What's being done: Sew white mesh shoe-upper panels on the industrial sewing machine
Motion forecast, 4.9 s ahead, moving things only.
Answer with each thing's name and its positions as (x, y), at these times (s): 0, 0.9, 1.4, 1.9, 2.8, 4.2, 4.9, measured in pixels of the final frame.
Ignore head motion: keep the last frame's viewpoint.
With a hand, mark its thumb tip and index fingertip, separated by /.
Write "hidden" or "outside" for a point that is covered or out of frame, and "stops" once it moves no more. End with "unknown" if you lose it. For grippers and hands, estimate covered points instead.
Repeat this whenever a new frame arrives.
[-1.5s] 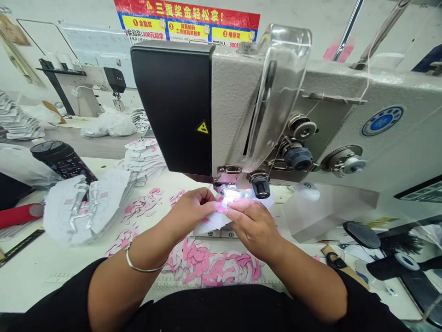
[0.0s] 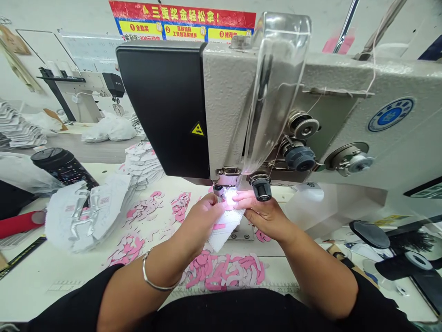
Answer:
white mesh shoe-upper panel with pink trim: (227, 216) (225, 211) (230, 201) (223, 201) (233, 202) (221, 230) (227, 238)
left hand: (229, 204)/(228, 203) (223, 201)/(218, 204) (211, 200)/(206, 200) (212, 201)/(206, 200) (214, 192)/(204, 199) (179, 207)/(187, 209) (171, 233)/(169, 235)
right hand: (243, 208)/(234, 211) (244, 205)/(232, 204) (238, 220)/(228, 206) (252, 221)/(225, 206) (237, 225)/(224, 205) (245, 235)/(238, 247) (239, 212)/(230, 206)

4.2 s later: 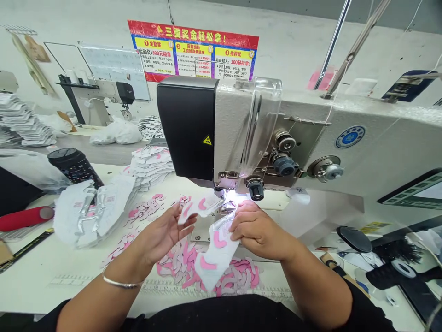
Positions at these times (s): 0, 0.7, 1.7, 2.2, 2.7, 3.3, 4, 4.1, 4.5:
white mesh shoe-upper panel with pink trim: (220, 231) (225, 238) (224, 238) (221, 236) (232, 215) (224, 228) (220, 235) stops
small pink trim piece: hidden hidden hidden (133, 218) (222, 233) (225, 209) stops
left hand: (182, 207)/(189, 210) (173, 232)/(171, 234) (137, 250)/(134, 250) (135, 225)/(134, 229) (219, 245)/(226, 238) (222, 206)/(217, 207) (224, 210)/(220, 213) stops
right hand: (241, 235)/(235, 246) (237, 215)/(229, 208) (235, 215)/(229, 210) (236, 213)/(228, 209) (226, 241)/(229, 249) (239, 218)/(231, 214) (237, 219)/(229, 217) (237, 219)/(230, 217) (237, 219)/(225, 213)

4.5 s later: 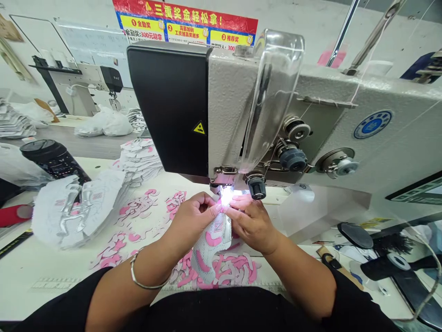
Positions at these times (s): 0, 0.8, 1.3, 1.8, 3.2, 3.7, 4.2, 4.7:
white mesh shoe-upper panel with pink trim: (216, 235) (213, 236) (214, 231) (214, 230) (205, 215) (204, 216) (209, 215) (211, 214)
left hand: (221, 206)/(215, 209) (223, 200)/(217, 194) (224, 199)/(216, 198) (223, 201)/(215, 198) unknown
right hand: (234, 216)/(222, 211) (234, 214)/(223, 209) (233, 211)/(224, 206) (233, 209)/(224, 204) (229, 211)/(225, 200) (227, 218)/(223, 200) (223, 221)/(224, 200) (221, 224)/(222, 204)

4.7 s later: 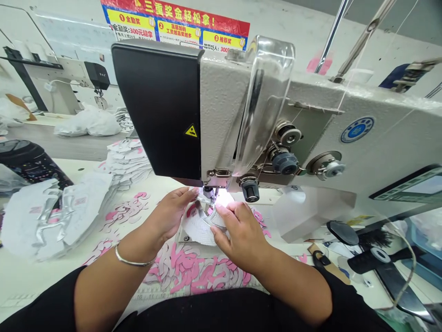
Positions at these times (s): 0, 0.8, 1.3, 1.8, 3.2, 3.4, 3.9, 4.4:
white mesh shoe-upper panel with pink trim: (205, 218) (203, 220) (213, 221) hidden (212, 243) (212, 238) (210, 238) (196, 228)
small pink trim piece: hidden hidden hidden (247, 218) (222, 214) (219, 215) (217, 215) (214, 205)
left hand: (202, 189)/(204, 196) (198, 206)/(201, 201) (200, 217)/(193, 219) unknown
right hand: (215, 227)/(216, 207) (215, 225)/(216, 205) (258, 204)/(254, 203) (250, 218)/(246, 217) (227, 214)/(230, 220) (224, 213)/(228, 218) (222, 212)/(226, 219) (224, 218)/(219, 207)

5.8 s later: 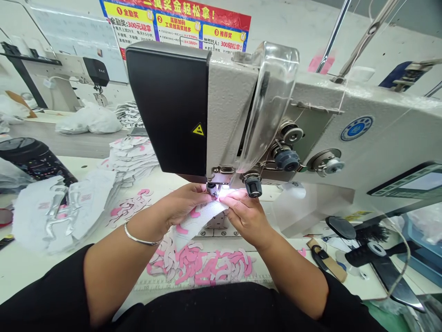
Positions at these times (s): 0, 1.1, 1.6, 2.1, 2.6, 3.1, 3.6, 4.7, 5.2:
white mesh shoe-upper panel with pink trim: (200, 217) (220, 200) (219, 200) (219, 199) (227, 197) (226, 197) (226, 196) (197, 188) (185, 185)
white mesh shoe-upper panel with silver trim: (64, 209) (64, 209) (64, 209) (64, 209) (64, 209) (64, 209) (64, 209) (51, 201) outside
left hand: (217, 199)/(216, 200) (213, 210)/(223, 202) (210, 211)/(220, 202) (209, 209)/(218, 203) (207, 207)/(215, 199) (209, 204)/(214, 201) (207, 197)/(211, 197) (90, 223)/(70, 210) (2, 214)/(19, 216)
right hand: (228, 207)/(219, 199) (232, 208)/(225, 200) (239, 206)/(225, 202) (234, 207)/(223, 205) (223, 217)/(218, 204) (224, 217)/(216, 203) (227, 211)/(217, 201) unknown

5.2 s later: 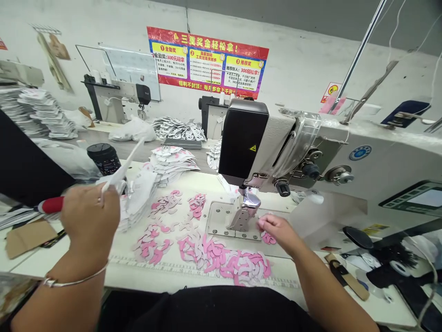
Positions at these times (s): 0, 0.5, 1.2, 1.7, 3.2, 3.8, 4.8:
white mesh shoe-upper panel with silver trim: (117, 177) (231, 218) (268, 226) (264, 215) (264, 212) stops
left hand: (115, 191)/(118, 194) (236, 245)/(235, 212) (238, 206)/(235, 202) (236, 195)/(233, 192) (171, 253)/(174, 249) (176, 249)/(178, 245) (195, 230)/(192, 233)
right hand: (259, 219)/(257, 226) (239, 243)/(229, 224) (284, 206)/(279, 208) (281, 198)/(277, 202) (299, 278)/(297, 279) (299, 278)/(297, 279) (292, 266)/(290, 271)

